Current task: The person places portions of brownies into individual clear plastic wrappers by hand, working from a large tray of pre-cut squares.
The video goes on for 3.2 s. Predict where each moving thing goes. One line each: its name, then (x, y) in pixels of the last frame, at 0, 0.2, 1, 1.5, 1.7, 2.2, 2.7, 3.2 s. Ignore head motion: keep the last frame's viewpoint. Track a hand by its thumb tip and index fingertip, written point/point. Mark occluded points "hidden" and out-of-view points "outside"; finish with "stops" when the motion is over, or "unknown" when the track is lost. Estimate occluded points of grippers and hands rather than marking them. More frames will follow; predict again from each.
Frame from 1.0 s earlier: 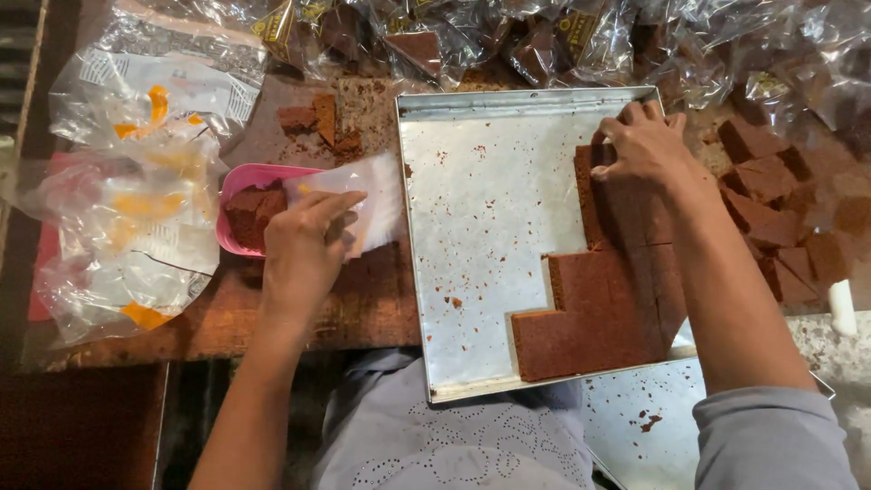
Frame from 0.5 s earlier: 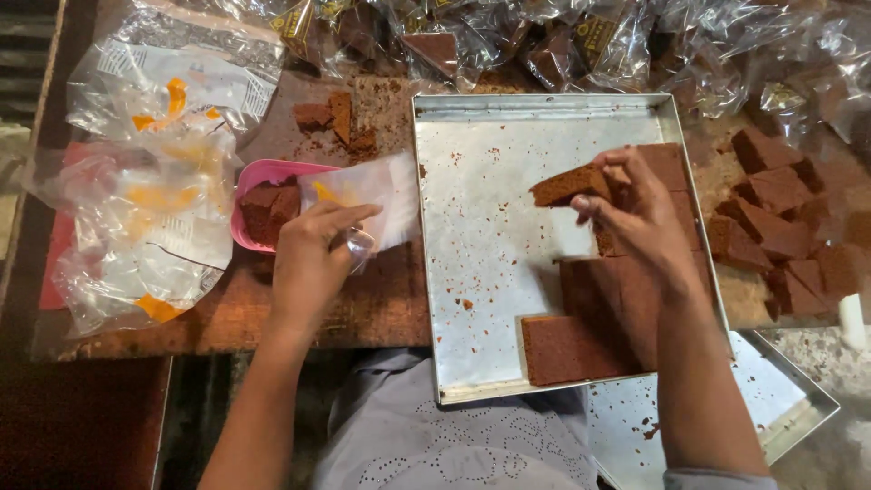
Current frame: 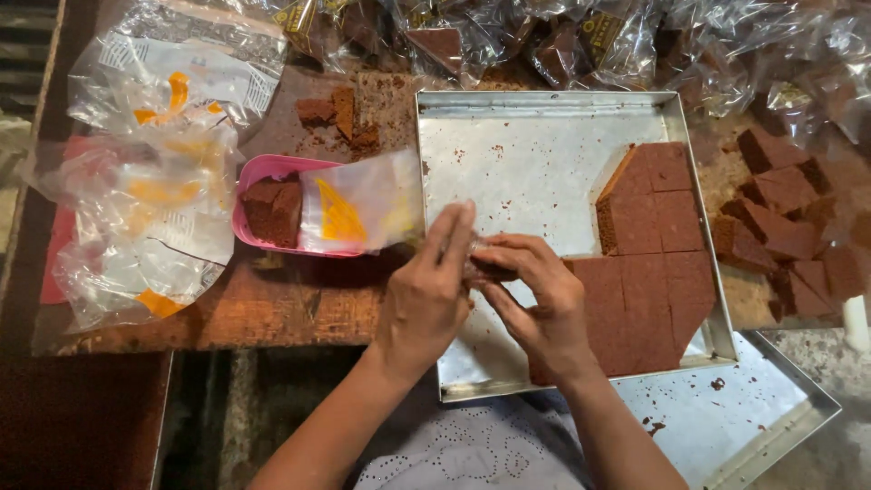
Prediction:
triangular brownie piece: (480, 268) (500, 208) hidden hidden hidden hidden hidden hidden
clear plastic wrapper: (476, 267) (506, 229) hidden hidden hidden hidden hidden hidden
triangular brownie piece: (629, 178) (629, 178) (620, 177) (641, 173) (615, 187) (480, 219) (572, 266) hidden
clear plastic wrapper: hidden hidden (369, 205) (363, 229) (379, 232) (488, 228) (570, 264) hidden
left hand: (446, 270)/(473, 206) (519, 292)/(548, 265) (379, 219)/(372, 205) (372, 237)/(374, 220) (390, 240)/(401, 211) (486, 290)/(512, 225) (486, 267)/(511, 225) (386, 216)/(377, 204)
right hand: (482, 277)/(489, 245) (520, 231)/(536, 186) (640, 180)/(633, 164) (651, 194)/(639, 155) (630, 214)/(642, 175) (503, 269)/(512, 261) (599, 253)/(594, 255) (633, 171)/(672, 144)

